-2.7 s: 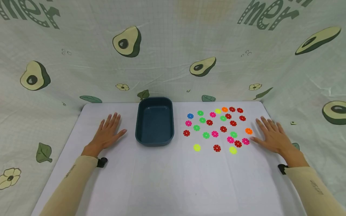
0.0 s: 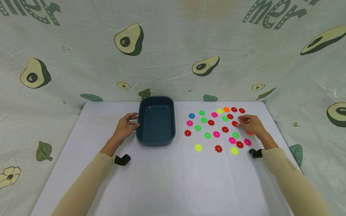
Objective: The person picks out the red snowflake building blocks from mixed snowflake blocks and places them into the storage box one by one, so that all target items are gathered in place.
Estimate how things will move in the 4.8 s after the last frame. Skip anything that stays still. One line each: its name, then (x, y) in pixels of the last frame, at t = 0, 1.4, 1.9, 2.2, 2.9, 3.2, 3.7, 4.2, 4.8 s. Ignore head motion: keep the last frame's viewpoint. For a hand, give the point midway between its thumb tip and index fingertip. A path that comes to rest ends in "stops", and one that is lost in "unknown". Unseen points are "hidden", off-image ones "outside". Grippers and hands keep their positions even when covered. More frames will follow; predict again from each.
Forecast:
red snowflake block: (235, 124) (235, 124) (232, 122) (228, 119) (211, 114) (202, 114) (185, 113) (170, 109) (159, 108)
right hand: (242, 122) (241, 124) (237, 121) (233, 118) (216, 113) (206, 113) (188, 111) (172, 107) (161, 106)

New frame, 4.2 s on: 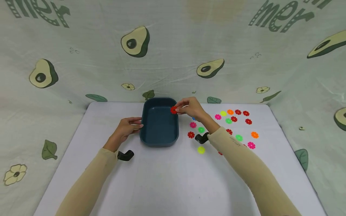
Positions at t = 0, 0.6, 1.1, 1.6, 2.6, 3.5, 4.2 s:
red snowflake block: (174, 110) (163, 109) (155, 108) (152, 111) (153, 115) stops
right hand: (176, 109) (165, 107) (157, 106) (153, 109) (155, 113) (153, 108) (173, 105)

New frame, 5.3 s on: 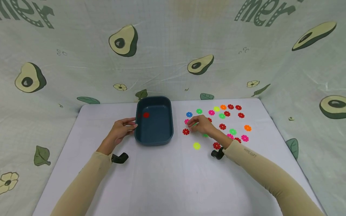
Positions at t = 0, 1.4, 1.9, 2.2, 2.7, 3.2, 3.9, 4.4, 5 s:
red snowflake block: (186, 131) (183, 132) (184, 131) (184, 125) (178, 118) (167, 116) (153, 115) (145, 117) (145, 120)
right hand: (190, 128) (185, 132) (186, 130) (186, 124) (180, 117) (169, 114) (153, 114) (146, 116) (146, 119)

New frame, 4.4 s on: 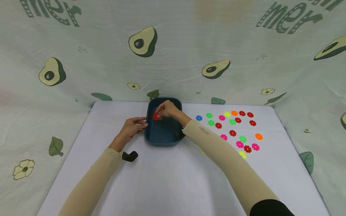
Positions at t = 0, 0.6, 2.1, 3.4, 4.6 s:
right hand: (157, 116) (156, 119) (156, 114) (176, 115) (229, 144)

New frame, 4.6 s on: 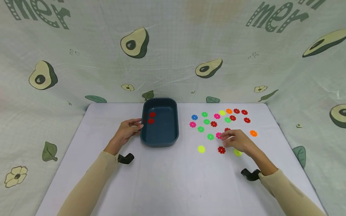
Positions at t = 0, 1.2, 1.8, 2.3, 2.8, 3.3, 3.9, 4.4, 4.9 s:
red snowflake block: (222, 150) (221, 150) (219, 150) (218, 147) (211, 137) (203, 130) (193, 123) (176, 118) (161, 116)
right hand: (224, 142) (222, 152) (223, 153) (221, 148) (215, 137) (207, 129) (195, 123) (178, 117) (162, 116)

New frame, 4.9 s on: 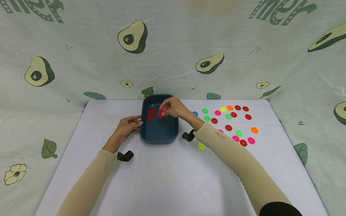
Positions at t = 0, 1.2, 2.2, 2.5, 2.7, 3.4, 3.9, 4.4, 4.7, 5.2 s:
red snowflake block: (161, 113) (149, 122) stops
right hand: (162, 113) (150, 122) (150, 120) (150, 119) (152, 116) (182, 108) (210, 116) (223, 121) (224, 122) (220, 122)

